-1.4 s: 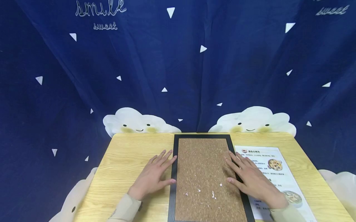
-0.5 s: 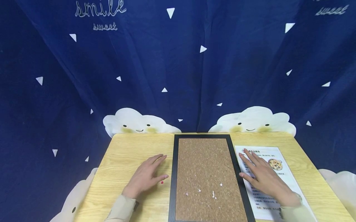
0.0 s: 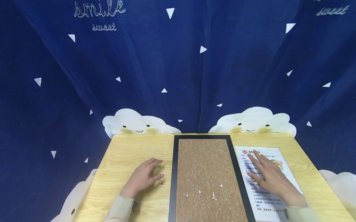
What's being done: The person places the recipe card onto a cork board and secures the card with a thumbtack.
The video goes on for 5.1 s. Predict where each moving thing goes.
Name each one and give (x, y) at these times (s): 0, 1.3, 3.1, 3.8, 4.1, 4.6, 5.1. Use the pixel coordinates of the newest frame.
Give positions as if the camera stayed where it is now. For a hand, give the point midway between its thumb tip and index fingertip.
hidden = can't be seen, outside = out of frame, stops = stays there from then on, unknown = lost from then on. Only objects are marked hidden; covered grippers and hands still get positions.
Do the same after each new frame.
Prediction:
laminated recipe card: (271, 181) (271, 181) (271, 180) (280, 163) (284, 152) (260, 151) (235, 160)
left hand: (165, 168) (157, 175) (157, 182) (156, 181) (158, 179) (167, 178) (173, 177)
right hand: (249, 163) (271, 168) (294, 176) (307, 160) (312, 153) (286, 153) (257, 160)

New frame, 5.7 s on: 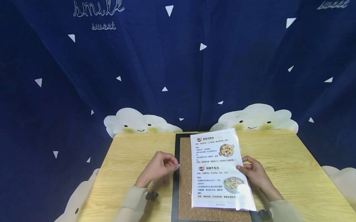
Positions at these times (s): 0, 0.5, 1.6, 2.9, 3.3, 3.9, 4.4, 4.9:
laminated recipe card: (219, 167) (216, 171) (210, 172) stops
pale pink thumbtack: (179, 165) (181, 157) (186, 142) stops
left hand: (179, 167) (182, 158) (188, 140) (187, 140) (186, 140) (175, 152) (163, 174) (158, 182)
right hand: (239, 165) (235, 169) (234, 171) (236, 162) (235, 163) (240, 164) stops

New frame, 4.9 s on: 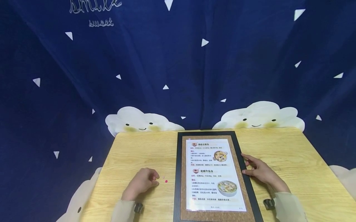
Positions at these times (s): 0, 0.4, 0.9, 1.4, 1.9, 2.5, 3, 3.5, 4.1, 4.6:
pink thumbtack: hidden hidden hidden (182, 154) (205, 141) (223, 137) stops
left hand: (160, 182) (159, 183) (159, 179) (183, 156) (206, 141) (222, 137) (224, 138) (224, 137) (225, 140) (219, 138)

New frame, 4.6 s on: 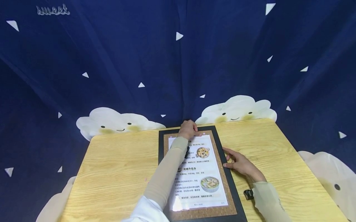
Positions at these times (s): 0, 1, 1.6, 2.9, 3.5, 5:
left hand: (200, 133) (150, 159) (147, 180) (176, 210) stops

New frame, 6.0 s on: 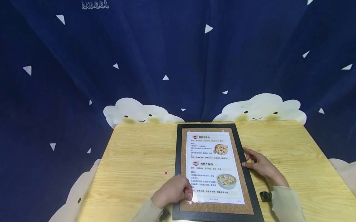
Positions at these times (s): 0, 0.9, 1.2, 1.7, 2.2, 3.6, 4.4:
red thumbtack: (166, 173) hidden hidden (166, 173) (195, 167) hidden hidden
left hand: (190, 198) (182, 175) (169, 172) (168, 172) (195, 168) (244, 203) (240, 200)

